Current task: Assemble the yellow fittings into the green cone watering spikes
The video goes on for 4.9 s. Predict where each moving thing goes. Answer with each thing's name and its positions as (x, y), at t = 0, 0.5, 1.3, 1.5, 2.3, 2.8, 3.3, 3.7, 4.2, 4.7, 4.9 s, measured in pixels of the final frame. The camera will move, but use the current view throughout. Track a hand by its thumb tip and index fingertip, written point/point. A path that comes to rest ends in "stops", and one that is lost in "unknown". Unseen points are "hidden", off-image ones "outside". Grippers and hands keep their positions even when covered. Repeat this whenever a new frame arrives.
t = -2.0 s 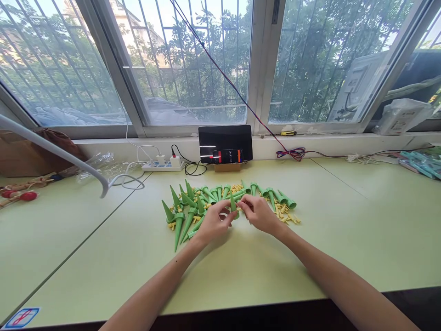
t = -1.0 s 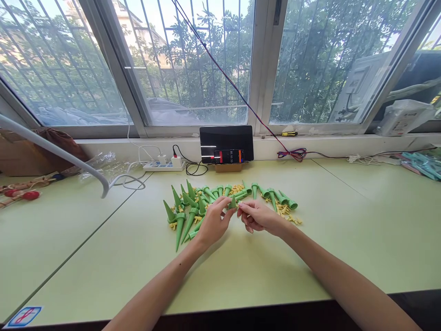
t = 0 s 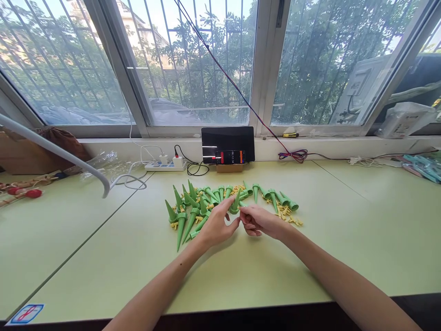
left hand: (237, 218)/(241, 197) (235, 222)/(241, 195) (239, 219)/(240, 197) (239, 219)/(241, 199) (236, 221)/(240, 202) (237, 223)/(242, 202) (238, 222)/(242, 204) stops
right hand: (237, 208)/(247, 222) (234, 212)/(246, 227) (234, 214)/(247, 225) (234, 214)/(246, 231) (233, 214)/(236, 232) (231, 216)/(239, 234) (234, 216)/(244, 235) (233, 215)/(246, 233) (234, 214)/(242, 229) stops

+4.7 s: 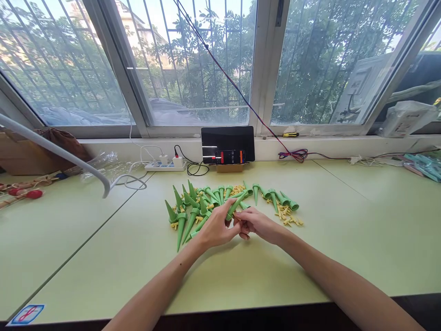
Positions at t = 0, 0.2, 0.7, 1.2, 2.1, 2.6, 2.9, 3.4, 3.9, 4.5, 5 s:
green cone watering spike: (233, 209) (233, 209) (233, 211) (233, 211) (233, 208) (233, 209) (233, 209) (233, 208) (234, 207) (234, 206) (238, 198)
small yellow fitting: hidden hidden (237, 214) (237, 214) (236, 216) (236, 214) (236, 213) (236, 211) (237, 210) (238, 210) (240, 204)
left hand: (238, 223)/(242, 205) (238, 224)/(242, 206) (238, 225)/(242, 208) (238, 223)/(241, 211) (236, 222)/(242, 203) (237, 222)/(241, 203) (237, 221)/(242, 204) (238, 220)/(240, 203) (237, 222)/(240, 201) (246, 223)/(239, 197) (232, 201)/(238, 205)
right hand: (233, 214)/(240, 229) (232, 215)/(240, 229) (234, 217)/(246, 232) (233, 217)/(242, 234) (234, 213)/(230, 228) (233, 214)/(232, 228) (231, 214)/(237, 231) (233, 214)/(243, 229) (235, 211)/(241, 226) (237, 207)/(242, 223) (241, 200)/(249, 213)

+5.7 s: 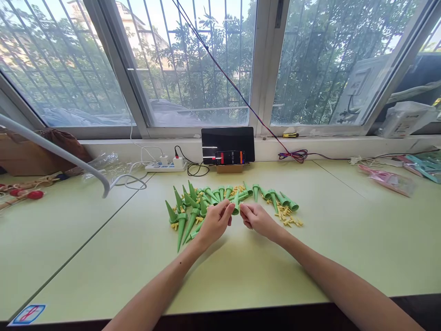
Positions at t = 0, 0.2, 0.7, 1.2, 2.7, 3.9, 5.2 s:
left hand: (234, 204)/(228, 219) (235, 204)/(229, 220) (234, 206)/(231, 219) (238, 211)/(240, 203) (236, 205)/(232, 219) (236, 203)/(235, 217) (238, 207)/(237, 215)

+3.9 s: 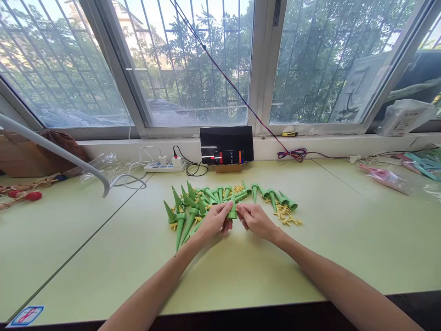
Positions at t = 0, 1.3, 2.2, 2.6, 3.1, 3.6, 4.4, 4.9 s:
left hand: (235, 203)/(234, 217) (237, 207)/(236, 215) (236, 206)/(236, 221) (237, 206)/(232, 220) (239, 213)/(230, 225) (240, 212)/(229, 224) (238, 205)/(235, 217) (237, 206)/(231, 218)
right hand: (236, 205)/(243, 222) (240, 199)/(250, 215) (238, 206)/(246, 219) (239, 204)/(248, 217) (238, 206)/(252, 215) (238, 205)/(249, 219) (239, 201)/(246, 218) (237, 211)/(243, 214)

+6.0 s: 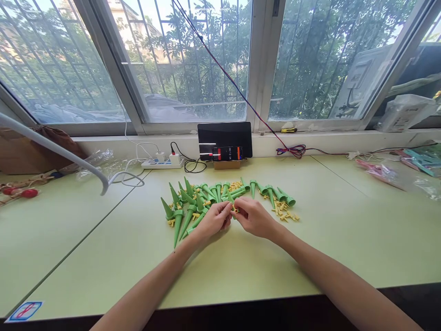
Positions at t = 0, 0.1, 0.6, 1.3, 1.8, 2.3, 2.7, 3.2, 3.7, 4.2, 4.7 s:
green cone watering spike: (232, 204) (232, 204) (231, 204) (236, 211) (237, 212) (236, 212) (236, 210) (234, 208) (229, 206) (229, 215) (231, 222)
left hand: (235, 203)/(232, 217) (234, 201)/(231, 217) (234, 199)/(229, 214) (236, 201)/(231, 215) (236, 203)/(230, 216) (236, 203)/(231, 216) (236, 204)/(230, 215) (235, 202)/(230, 213) (231, 196)/(223, 209) (234, 201)/(224, 215) (234, 207)/(231, 197)
right hand: (235, 213)/(243, 216) (234, 214)/(242, 216) (233, 214)/(241, 216) (234, 215)/(244, 218) (236, 215)/(240, 221) (237, 213)/(241, 222) (237, 213)/(243, 220) (234, 212)/(244, 217) (231, 212)/(235, 210) (245, 190)/(248, 202) (251, 190)/(255, 198)

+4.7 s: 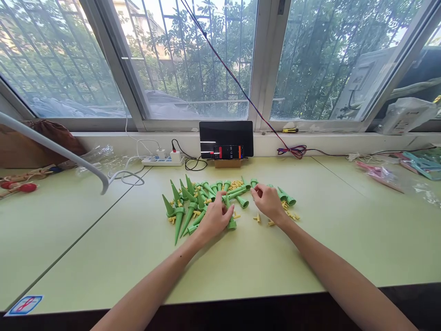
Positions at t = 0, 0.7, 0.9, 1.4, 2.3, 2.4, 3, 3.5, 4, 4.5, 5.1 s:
small yellow fitting: hidden hidden hidden hidden hidden hidden hidden hidden (247, 191) (237, 199) (240, 198)
left hand: (235, 206)/(231, 195) (248, 224)/(243, 220) (248, 224)/(240, 224) (239, 206)/(236, 213) (238, 206)/(226, 217) (238, 206)/(226, 217) (238, 206)/(229, 219) (236, 208)/(233, 216) (235, 208)/(234, 215) (234, 207)/(236, 208) (233, 205)/(232, 213)
right hand: (251, 189)/(255, 197) (264, 181)/(264, 185) (268, 178)/(268, 182) (260, 190)/(257, 188) (261, 196)/(260, 196) (262, 195)/(260, 195) (263, 195)/(261, 198) (254, 194)/(255, 197) (247, 192)/(248, 197) (239, 200)/(237, 205) (240, 197)/(240, 202)

